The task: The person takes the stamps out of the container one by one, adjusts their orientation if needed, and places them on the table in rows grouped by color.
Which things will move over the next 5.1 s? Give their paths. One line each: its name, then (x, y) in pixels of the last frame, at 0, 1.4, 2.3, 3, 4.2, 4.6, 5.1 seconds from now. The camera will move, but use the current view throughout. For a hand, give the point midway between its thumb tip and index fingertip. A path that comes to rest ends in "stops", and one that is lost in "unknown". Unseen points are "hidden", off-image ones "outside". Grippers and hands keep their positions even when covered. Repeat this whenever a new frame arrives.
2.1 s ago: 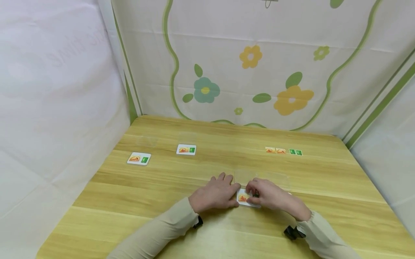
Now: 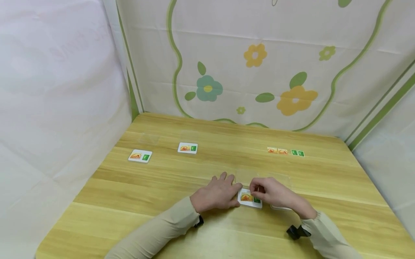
orange stamp: (247, 197) (255, 189) (256, 178) (256, 168) (259, 159) (258, 157) (259, 153)
right hand: (252, 196) (261, 188) (261, 176) (262, 167) (264, 157) (264, 155) (265, 151)

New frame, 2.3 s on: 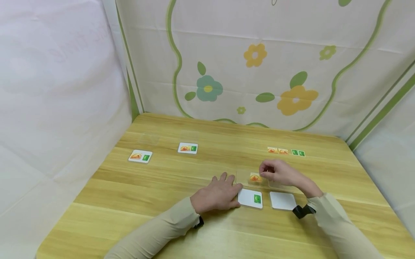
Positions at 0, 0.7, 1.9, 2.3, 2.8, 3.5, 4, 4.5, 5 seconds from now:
orange stamp: (256, 178) (256, 168) (259, 159) (259, 157) (259, 153) (262, 151) (262, 150) stops
right hand: (262, 176) (262, 167) (265, 157) (265, 155) (265, 151) (268, 149) (268, 148) stops

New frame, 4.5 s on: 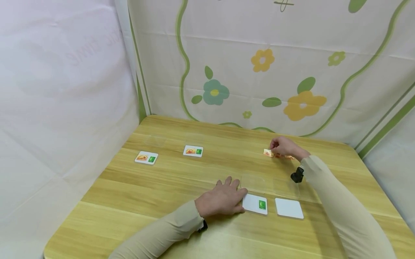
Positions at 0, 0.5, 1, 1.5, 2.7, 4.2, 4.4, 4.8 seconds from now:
right hand: (273, 151) (271, 151) (271, 152) (270, 151) (273, 150) (268, 164) (268, 166) (267, 169)

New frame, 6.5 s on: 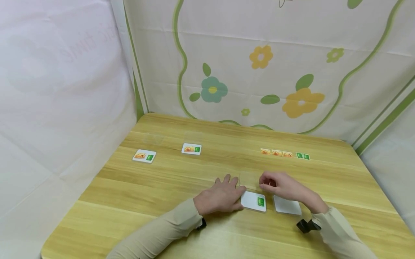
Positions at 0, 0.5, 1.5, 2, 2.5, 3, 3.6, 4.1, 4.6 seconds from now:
right hand: (261, 189) (262, 196) (263, 204) (263, 203) (263, 204) (263, 203) stops

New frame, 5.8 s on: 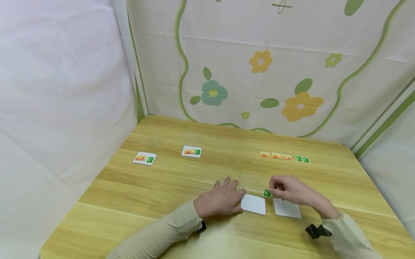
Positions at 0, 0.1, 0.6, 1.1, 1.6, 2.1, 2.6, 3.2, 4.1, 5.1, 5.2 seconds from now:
green stamp: (267, 194) (268, 192) (274, 185) (279, 178) (285, 175) (290, 170) (294, 167) (298, 166) (305, 162) stops
right hand: (272, 194) (273, 193) (279, 186) (284, 179) (291, 176) (296, 170) (300, 167) (304, 165) (311, 161) stops

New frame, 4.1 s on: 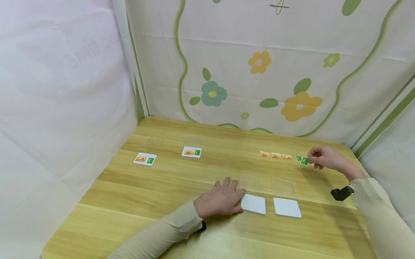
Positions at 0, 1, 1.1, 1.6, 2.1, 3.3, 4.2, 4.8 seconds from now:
green stamp: (305, 161) (307, 160) (308, 160) (310, 160) (311, 161) stops

